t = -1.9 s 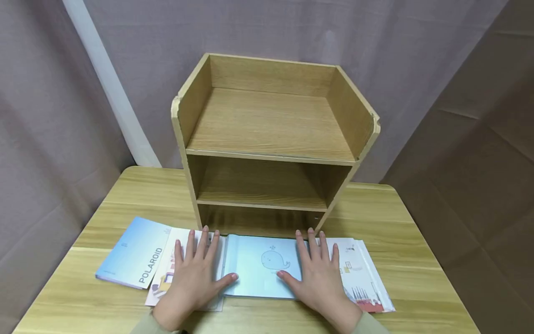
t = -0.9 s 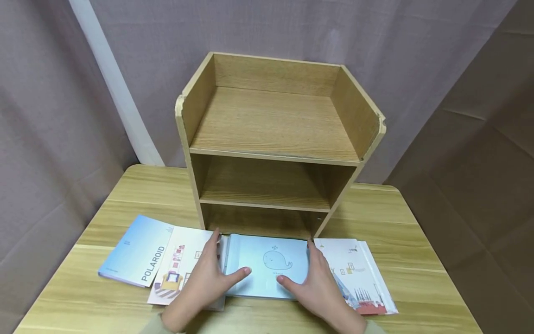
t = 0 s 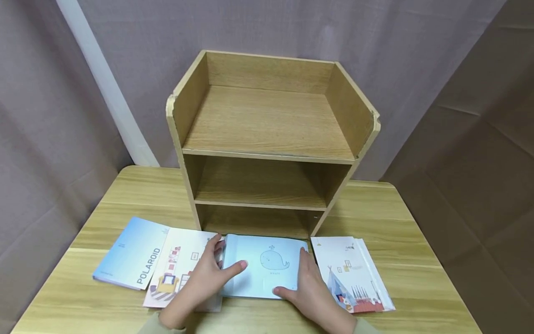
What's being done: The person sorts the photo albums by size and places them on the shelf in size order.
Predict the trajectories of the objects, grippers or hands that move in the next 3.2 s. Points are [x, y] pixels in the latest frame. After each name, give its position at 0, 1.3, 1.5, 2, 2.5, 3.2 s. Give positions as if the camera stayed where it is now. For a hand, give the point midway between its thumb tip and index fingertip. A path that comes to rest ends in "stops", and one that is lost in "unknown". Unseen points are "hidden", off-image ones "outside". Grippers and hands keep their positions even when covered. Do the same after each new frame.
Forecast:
light blue whale photo album: [263, 266] [264, 267] [261, 267] [255, 265] [255, 254] [263, 226]
left hand: [242, 246] [246, 256] [243, 256] [236, 255] [228, 246] [214, 226]
right hand: [298, 266] [297, 268] [298, 263] [302, 255] [302, 255] [320, 233]

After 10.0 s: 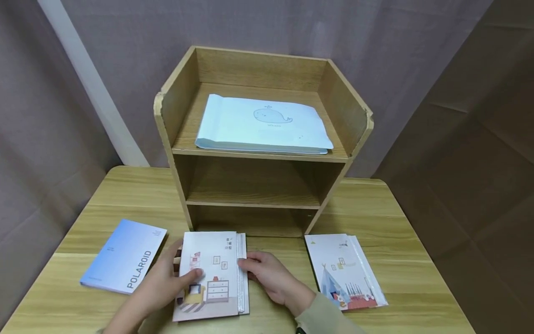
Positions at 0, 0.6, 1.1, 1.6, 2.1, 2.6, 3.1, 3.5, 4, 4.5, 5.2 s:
white album with yellow armchair cover: [211, 275] [223, 273] [231, 262] [241, 238] [241, 235] [235, 232] [224, 217] [224, 209] [222, 204] [219, 201] [219, 193]
left hand: [206, 251] [213, 249] [216, 247] [234, 251] [234, 248] [225, 240] [216, 228] [214, 220] [211, 217] [208, 217] [210, 213]
right hand: [249, 256] [255, 251] [263, 241] [274, 224] [275, 219] [270, 222] [261, 235] [259, 239] [257, 234] [255, 231] [254, 220]

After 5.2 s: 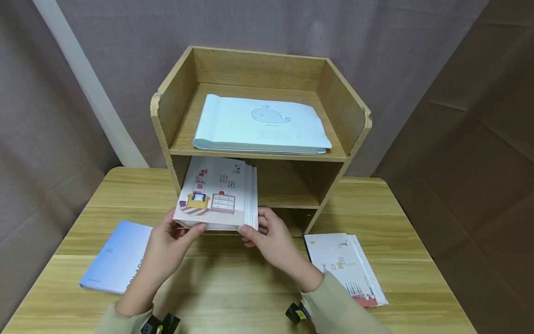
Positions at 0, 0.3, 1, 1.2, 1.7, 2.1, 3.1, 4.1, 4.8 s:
white album with yellow armchair cover: [218, 193] [219, 189] [219, 186] [219, 183] stops
left hand: [209, 214] [210, 213] [209, 210] [208, 207] [207, 201] [205, 207] [275, 250] [328, 273] [327, 274]
right hand: [253, 220] [253, 216] [256, 216] [257, 214] [260, 213] [264, 221] [340, 249] [360, 256] [360, 256]

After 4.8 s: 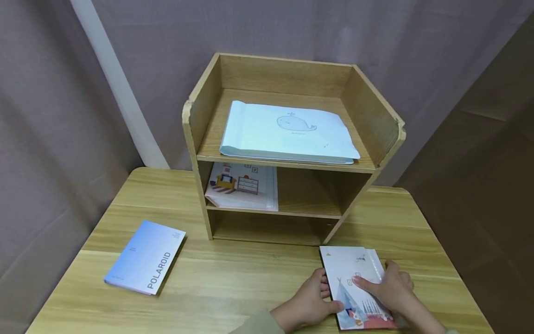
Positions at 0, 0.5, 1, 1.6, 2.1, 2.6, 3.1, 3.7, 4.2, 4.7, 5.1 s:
white album with teepee cover: [360, 287] [359, 287] [364, 288] [352, 282] [325, 263] [309, 253] [295, 237] [298, 223] [300, 214] [303, 207] [306, 205]
left hand: [346, 286] [346, 286] [345, 287] [332, 282] [319, 271] [302, 259] [290, 241] [291, 226] [289, 233] [291, 227] [292, 224]
right hand: [381, 269] [380, 268] [384, 267] [375, 256] [356, 241] [339, 233] [327, 246] [325, 254] [327, 244] [332, 236] [332, 232]

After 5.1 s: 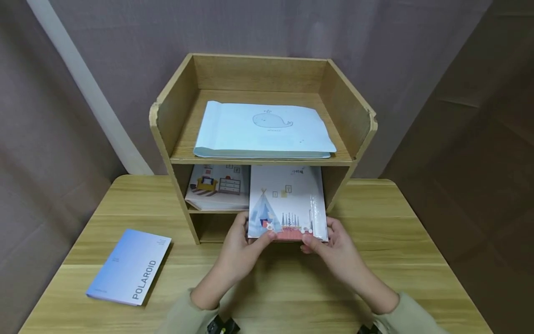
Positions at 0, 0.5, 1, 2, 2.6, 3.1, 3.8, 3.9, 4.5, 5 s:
white album with teepee cover: [288, 202] [286, 200] [286, 198] [287, 193] [286, 188] stops
left hand: [276, 222] [274, 218] [273, 218] [275, 216] [274, 217] [275, 220] [244, 248] [234, 248] [174, 241] [150, 243]
right hand: [317, 227] [316, 223] [318, 221] [322, 219] [326, 216] [325, 217] [282, 245] [277, 247] [232, 257] [201, 255]

